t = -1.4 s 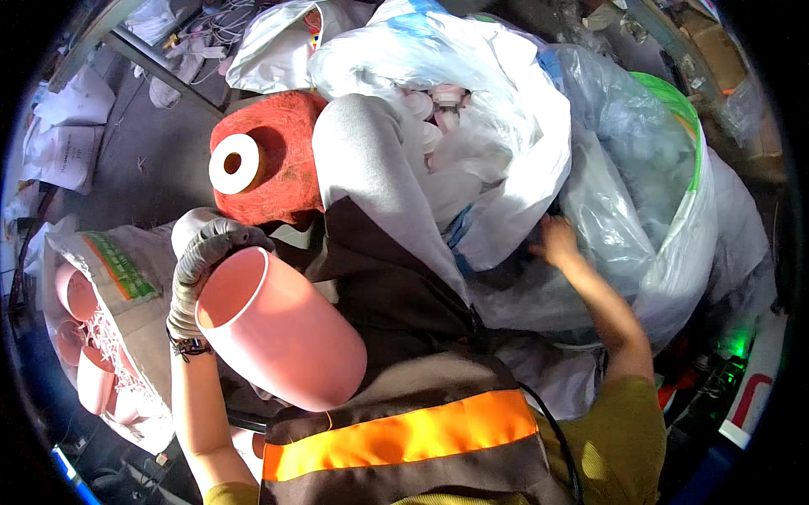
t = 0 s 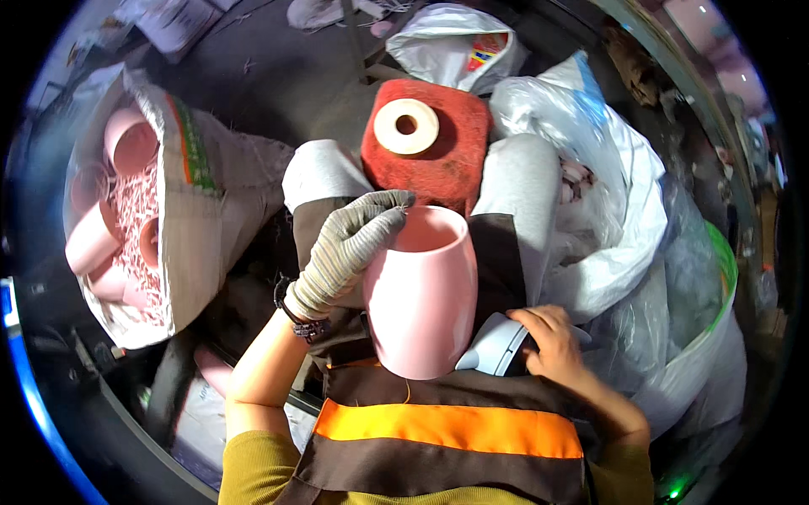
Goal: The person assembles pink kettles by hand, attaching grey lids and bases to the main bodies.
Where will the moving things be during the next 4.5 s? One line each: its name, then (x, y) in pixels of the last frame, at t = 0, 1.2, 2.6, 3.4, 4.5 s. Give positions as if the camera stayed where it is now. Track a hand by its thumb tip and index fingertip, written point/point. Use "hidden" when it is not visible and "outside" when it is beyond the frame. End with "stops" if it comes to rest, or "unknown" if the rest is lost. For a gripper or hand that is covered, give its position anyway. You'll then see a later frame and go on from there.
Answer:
pink kettle body: (420, 297) (398, 308) (386, 294) (408, 316) (426, 256)
grey kettle top with handle: (497, 345) (516, 340) (386, 199) (410, 226) (479, 163)
cream cylindrical block with hole: (407, 126) (407, 126) (407, 126) (407, 126) (322, 155)
left hand: (398, 215)/(410, 199) (385, 213)/(415, 221) (341, 191)/(402, 190) (413, 250)/(423, 217) (342, 157)/(315, 124)
right hand: (530, 343)/(515, 313) (481, 353)/(481, 312) (451, 189)/(440, 168) (458, 278)/(436, 213) (527, 232)/(514, 161)

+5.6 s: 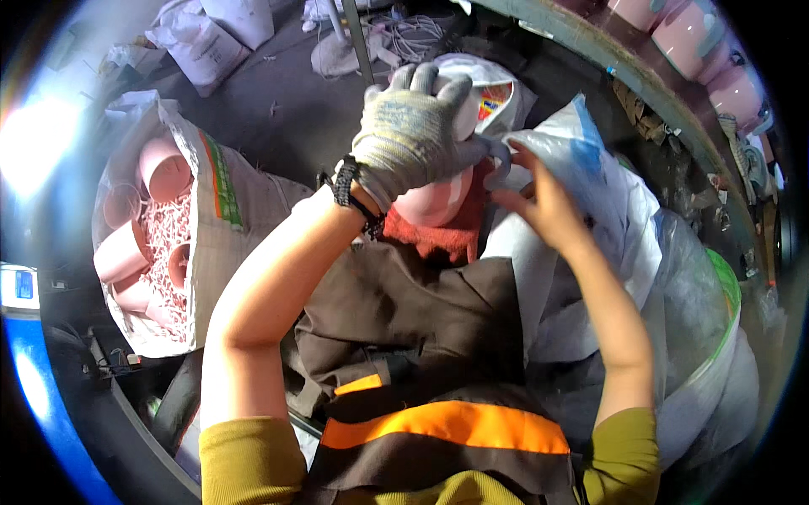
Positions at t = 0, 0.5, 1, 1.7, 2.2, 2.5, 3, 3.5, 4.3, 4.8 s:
pink kettle body: (432, 202) (442, 196) (472, 296) (435, 310) (429, 321) (420, 315) (406, 334) (389, 324) (383, 333) (397, 322)
grey kettle top with handle: (490, 158) (494, 160) (512, 225) (482, 261) (480, 292) (475, 294) (444, 291) (448, 310) (439, 314) (454, 276)
cream cylindrical block with hole: (460, 114) (472, 115) (423, 190) (419, 203) stops
pink lid with grey lever: hidden hidden hidden hidden (534, 271) (514, 285) (466, 351) (479, 316) (440, 350) (492, 268)
left hand: (474, 138)/(462, 74) (481, 139)/(477, 82) (439, 167)/(439, 150) (457, 278)/(450, 261) (442, 329)/(441, 304) (446, 326)/(450, 299) (450, 272)/(448, 254) (429, 291)/(433, 274) (451, 277)/(459, 262) (436, 304)/(439, 280)
right hand: (498, 194)/(513, 150) (496, 188)/(502, 165) (535, 301)/(520, 305) (546, 252)/(562, 231) (552, 262)/(539, 230) (529, 262)/(513, 243) (463, 377)/(434, 347) (466, 372)/(447, 328) (435, 400)/(424, 397) (477, 300)/(474, 219)

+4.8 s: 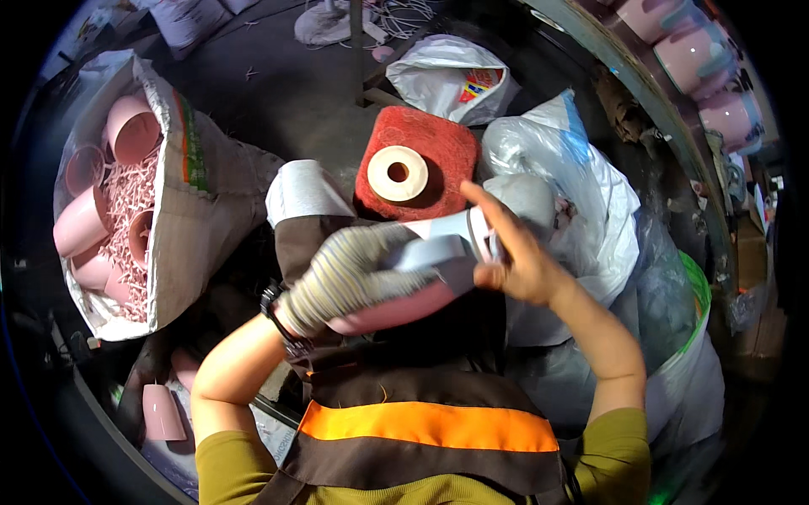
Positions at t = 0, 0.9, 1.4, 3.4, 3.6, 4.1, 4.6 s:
pink kettle body: (386, 300) (390, 304) (364, 316) hidden hidden hidden hidden
grey kettle top with handle: (449, 250) (450, 264) (433, 297) hidden hidden hidden hidden
pink lid with grey lever: (488, 242) (488, 254) (471, 295) hidden hidden hidden hidden
pink kettle body: hidden hidden hidden (167, 406) (208, 354) (249, 308) (249, 332)
pink plastic sprue: hidden hidden hidden (147, 373) (223, 334) (235, 329) (256, 321)
left hand: (432, 280)/(429, 254) (419, 271)/(417, 239) (410, 271)/(408, 249) (160, 439)/(166, 428) (159, 373)/(169, 369) (275, 304)/(262, 276) (227, 291)/(229, 276)
right hand: (473, 276)/(468, 191) (490, 298)/(506, 223) (484, 368)/(460, 274) (322, 194)/(306, 186) (228, 347)/(196, 335) (314, 306)/(330, 297) (290, 332)/(306, 319)

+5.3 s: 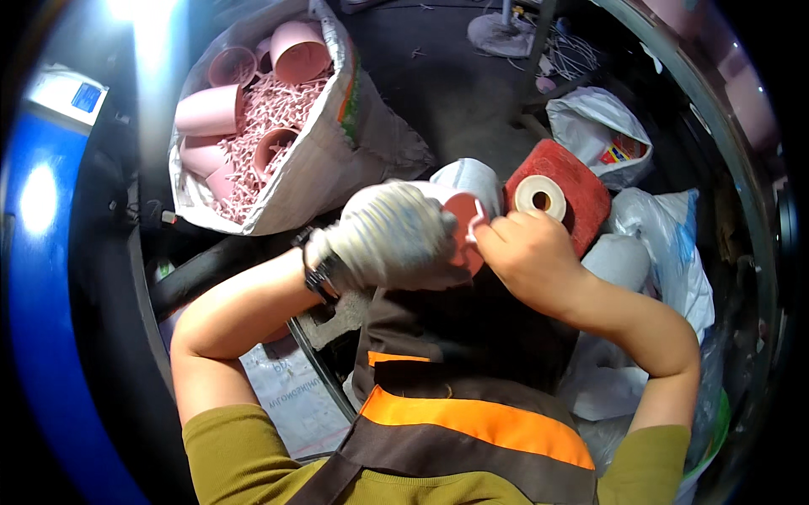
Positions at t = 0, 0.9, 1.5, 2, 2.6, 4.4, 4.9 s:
pink kettle body: (442, 227) (518, 340) (547, 349) (571, 371) (512, 327) (508, 340) (511, 352)
grey kettle top with handle: hidden hidden (626, 440) (630, 385) (615, 265) (546, 272) (559, 286)
left hand: (428, 255)/(411, 230) (541, 273)/(547, 279) (572, 280)/(583, 285) (606, 338)/(628, 335) (531, 252)/(552, 251) (538, 280)/(547, 259) (541, 304)/(554, 274)
right hand: (492, 248)/(492, 232) (562, 415)/(566, 412) (633, 437)/(630, 436) (640, 321)/(658, 301) (657, 298)/(653, 273) (583, 289)/(581, 272) (561, 348)/(568, 281)

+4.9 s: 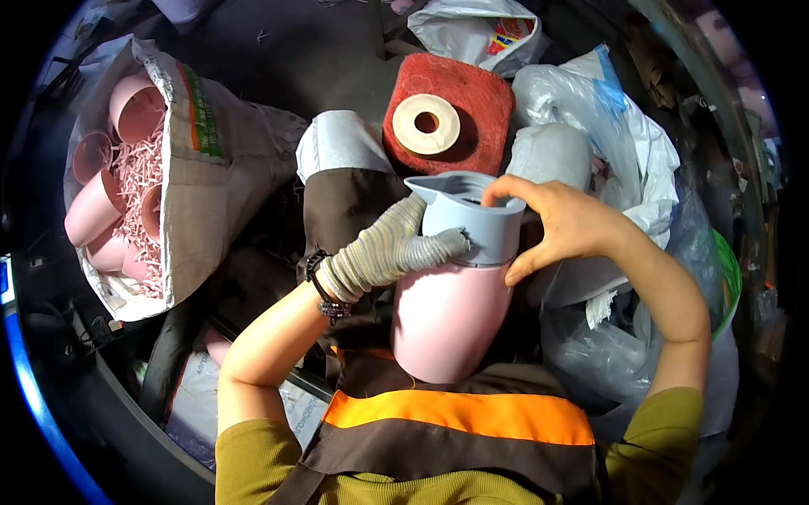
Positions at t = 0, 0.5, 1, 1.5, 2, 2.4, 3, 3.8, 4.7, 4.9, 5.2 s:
cream cylindrical block with hole: (426, 124) (426, 124) (406, 112) (459, 73) (536, 27) (444, 121) stops
pink kettle body: (450, 318) (456, 301) (486, 72) (482, 105) (499, 112) (521, 234) (480, 239) (468, 250) (451, 234) (432, 255) (394, 274)
grey kettle top with handle: (473, 218) (490, 215) (559, 31) (502, 43) (561, 85) (601, 165) (547, 175) (529, 190) (533, 223) (497, 235) (468, 256)
pink lid with grey lever: hidden hidden hidden hidden hidden hidden hidden hidden (558, 208) (541, 230) (518, 263)
left hand: (463, 246)/(468, 201) (458, 169)/(474, 169) (418, 125)/(396, 80) unknown
right hand: (512, 283)/(488, 202) (530, 281)/(512, 209) (569, 111)/(589, 40) (586, 93)/(620, 26) (533, 112)/(541, 99) (561, 214)/(541, 218) (572, 186)/(579, 189) (568, 199)/(581, 190) (561, 225)/(547, 170) (513, 282)/(528, 198) (504, 306)/(498, 269)

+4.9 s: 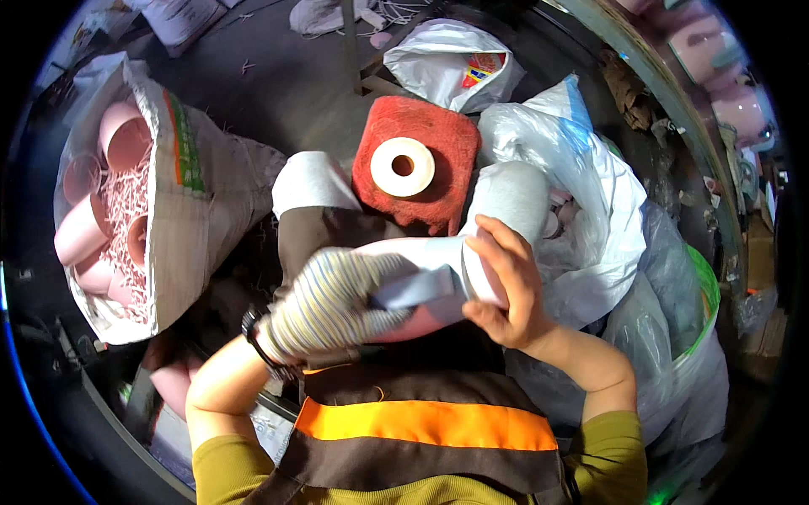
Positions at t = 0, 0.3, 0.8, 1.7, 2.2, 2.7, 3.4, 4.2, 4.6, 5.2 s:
pink kettle body: (386, 297) (354, 313) (350, 305) (493, 78) hidden hidden hidden hidden hidden hidden
grey kettle top with handle: (439, 280) (415, 298) (415, 281) (613, 23) hidden hidden hidden hidden hidden hidden
pink lid with grey lever: (485, 271) (464, 303) (472, 271) outside hidden hidden hidden hidden hidden hidden
pink kettle body: hidden hidden hidden hidden (177, 378) (221, 391) (226, 344) (229, 319) (195, 367) (215, 357)
pink plastic sprue: hidden hidden hidden hidden hidden hidden (217, 354) (204, 347) (197, 342) (235, 371)
left hand: (409, 308)/(414, 269) (398, 263)/(401, 235) (387, 266)/(397, 235) (607, 263)/(635, 161) (300, 247)/(292, 229) (214, 403)/(219, 410) (182, 350)/(189, 347) (247, 286)/(241, 269) (188, 305)/(185, 294) (214, 297)/(212, 285)
right hand: (460, 320)/(473, 243) (453, 341)/(443, 309) (486, 367)/(460, 290) (586, 182)/(598, 153) unknown

